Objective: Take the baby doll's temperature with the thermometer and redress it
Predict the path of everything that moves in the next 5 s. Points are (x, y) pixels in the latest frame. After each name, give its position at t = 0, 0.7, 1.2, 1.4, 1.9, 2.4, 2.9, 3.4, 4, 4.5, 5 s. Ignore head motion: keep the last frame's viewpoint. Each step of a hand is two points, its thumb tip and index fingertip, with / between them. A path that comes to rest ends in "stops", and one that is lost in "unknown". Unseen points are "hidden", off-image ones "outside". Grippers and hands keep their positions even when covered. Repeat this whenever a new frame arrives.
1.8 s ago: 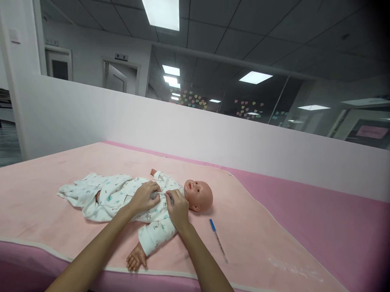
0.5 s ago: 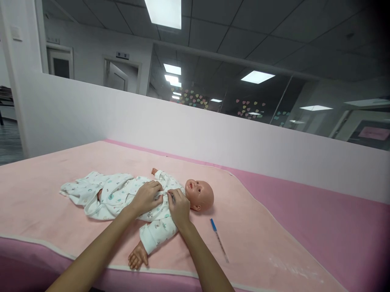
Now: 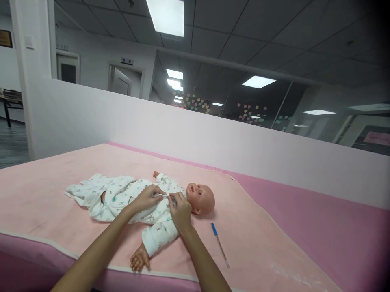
glass thermometer with blue cap: (221, 245) (221, 245) (221, 245) (221, 245) (221, 245) (221, 245) (221, 245) (221, 245) (221, 245) (221, 245) (289, 254)
right hand: (171, 197)/(169, 197) (170, 197)/(168, 197) (170, 196)/(169, 197) (171, 196)/(170, 197) (172, 196)/(170, 196) (172, 196)/(170, 196) (172, 197)/(169, 196) (170, 198)/(167, 198) (174, 194)/(171, 194) (219, 242)/(219, 243) (257, 240)/(248, 247)

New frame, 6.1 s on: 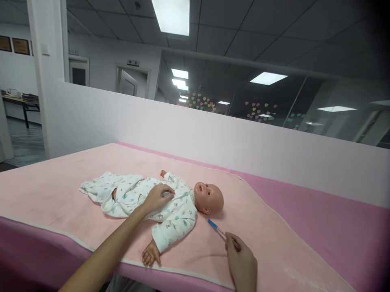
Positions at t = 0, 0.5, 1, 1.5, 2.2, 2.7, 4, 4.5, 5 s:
glass thermometer with blue cap: (224, 236) (216, 234) stops
right hand: (227, 236)/(224, 237) (217, 231)/(213, 227) (175, 191)/(170, 190) (176, 192)/(172, 194) (176, 192)/(171, 193) (175, 193)/(171, 191) (175, 192)/(173, 192) stops

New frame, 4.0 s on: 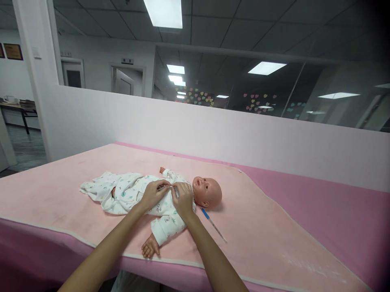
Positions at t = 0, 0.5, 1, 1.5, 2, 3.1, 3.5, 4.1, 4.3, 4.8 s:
left hand: (169, 186)/(172, 187) (170, 186)/(172, 185) (170, 185)/(172, 185) (168, 183)/(170, 187) (164, 180)/(161, 193) (170, 190)/(171, 189) (168, 189)/(170, 189) (167, 188)/(171, 187) (166, 187)/(169, 187) (155, 194)/(159, 190)
right hand: (174, 187)/(172, 188) (174, 187)/(172, 188) (173, 188)/(171, 190) (180, 189)/(175, 187) (184, 191)/(179, 188) (174, 190)/(173, 190) (175, 189)/(173, 189) (177, 187)/(174, 185) (172, 189)/(169, 187) (161, 191)/(161, 187)

